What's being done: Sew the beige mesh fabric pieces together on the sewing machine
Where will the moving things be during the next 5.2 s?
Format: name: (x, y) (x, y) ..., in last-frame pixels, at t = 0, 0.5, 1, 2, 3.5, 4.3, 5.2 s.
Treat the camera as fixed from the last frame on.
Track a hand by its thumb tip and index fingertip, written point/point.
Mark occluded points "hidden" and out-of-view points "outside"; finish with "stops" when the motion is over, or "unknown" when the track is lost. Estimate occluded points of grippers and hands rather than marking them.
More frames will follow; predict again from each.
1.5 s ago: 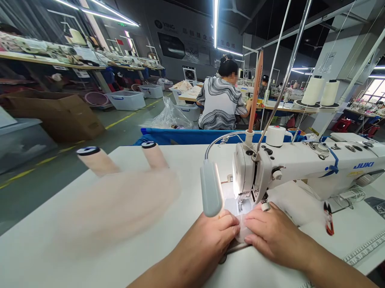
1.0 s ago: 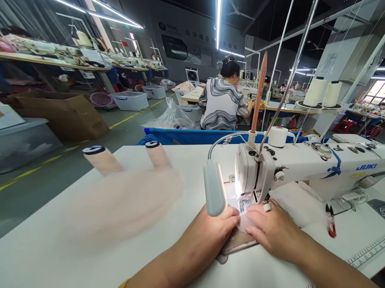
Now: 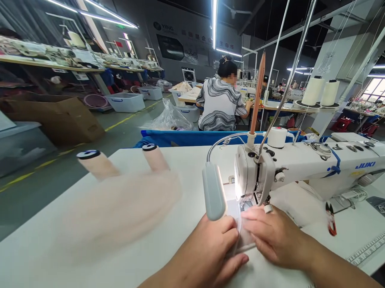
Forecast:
beige sheer mesh fabric piece: (244, 234) (246, 233) (247, 231) (245, 226) (245, 221) (243, 212) (227, 245)
left hand: (239, 252)/(230, 254) (235, 241)/(241, 249) (234, 233)/(239, 242) (232, 231)/(239, 246) (233, 230)/(242, 238) (230, 216)/(238, 209) (215, 224)/(216, 230)
right hand: (256, 232)/(246, 234) (261, 236)/(256, 243) (261, 231)/(250, 234) (251, 234)/(254, 244) (257, 225)/(249, 228) (259, 216)/(248, 211) (240, 283)/outside

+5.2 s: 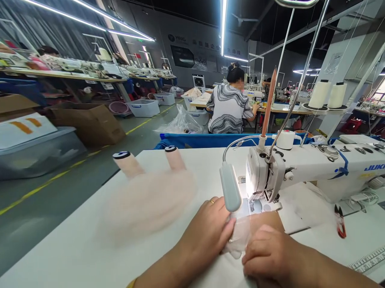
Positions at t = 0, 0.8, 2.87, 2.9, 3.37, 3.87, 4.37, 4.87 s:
beige sheer mesh fabric piece: (239, 238) (250, 231) (245, 227) (247, 222) (257, 229) (257, 234) (258, 232) (258, 228)
left hand: (228, 218)/(229, 224) (236, 226)/(245, 231) unknown
right hand: (252, 273)/(250, 283) (255, 229)/(253, 231) (249, 252)/(251, 247) (251, 258)/(252, 252) (254, 230)/(261, 234) (260, 224)/(260, 227) (263, 218)/(256, 221) (263, 214)/(255, 216)

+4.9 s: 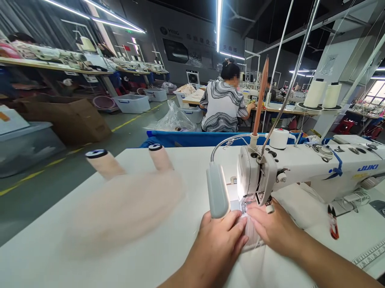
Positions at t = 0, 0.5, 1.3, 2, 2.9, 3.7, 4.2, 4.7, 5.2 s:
beige sheer mesh fabric piece: (250, 232) (245, 236) (249, 230) (247, 227) (245, 220) (243, 223) (245, 227) stops
left hand: (237, 230)/(245, 227) (233, 229)/(246, 228) (236, 226)/(243, 237) (236, 225)/(244, 233) unknown
right hand: (255, 218)/(247, 220) (246, 256)/(252, 242) (251, 239)/(257, 243) (263, 227)/(260, 242) (264, 223)/(255, 231) (269, 206)/(272, 204) (260, 233)/(253, 239) (261, 233)/(254, 239) (259, 233)/(251, 239)

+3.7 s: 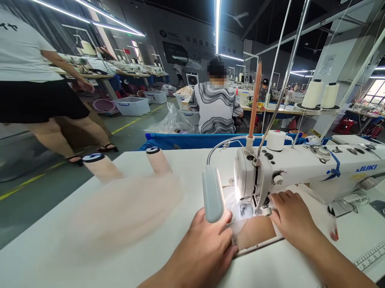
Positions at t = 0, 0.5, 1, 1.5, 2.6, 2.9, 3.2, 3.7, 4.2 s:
beige sheer mesh fabric piece: (242, 226) (243, 230) (243, 230) (240, 230) (241, 228) (243, 227) (244, 223) (243, 217) (242, 217)
left hand: (227, 239)/(219, 251) (232, 244)/(236, 253) (233, 240)/(239, 251) (230, 245)/(230, 260) (229, 245)/(238, 253) (232, 243)/(243, 249) (234, 235)/(244, 239) (231, 227)/(241, 232) (230, 224)/(238, 222)
right hand: (268, 207)/(271, 205) (259, 236)/(251, 242) (260, 236)/(253, 242) (258, 235)/(249, 242) (259, 233)/(249, 238) (261, 229)/(250, 233) (261, 226)/(247, 226) (258, 225)/(245, 222) (259, 223)/(243, 217)

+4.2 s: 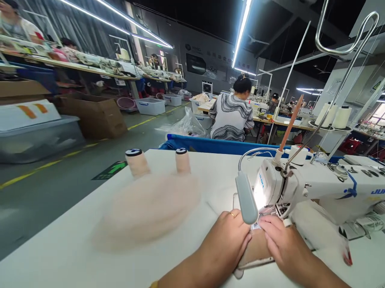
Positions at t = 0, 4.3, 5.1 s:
beige sheer mesh fabric piece: (256, 226) (252, 254) (258, 249)
left hand: (243, 232)/(252, 231) (243, 262)/(244, 232) (261, 244)/(250, 259)
right hand: (272, 234)/(256, 225) (264, 275)/(259, 253) (259, 246)/(260, 243)

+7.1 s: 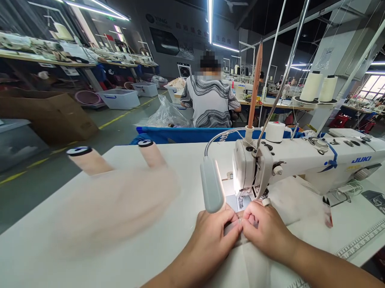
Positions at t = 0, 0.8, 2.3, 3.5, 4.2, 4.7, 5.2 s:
beige sheer mesh fabric piece: (242, 234) (246, 230) (244, 211) (244, 226) (240, 216) (244, 223) (244, 222)
left hand: (238, 222)/(230, 238) (234, 225)/(243, 226) (234, 224)/(232, 227) (236, 235)/(248, 245) (239, 213)/(237, 233) (228, 234)/(239, 241) (223, 231)/(235, 241)
right hand: (247, 222)/(250, 226) (255, 218)/(246, 223) (254, 209)/(251, 216) (256, 226)/(266, 234) (253, 212)/(247, 219) (262, 232)/(255, 239) (258, 223)/(251, 234)

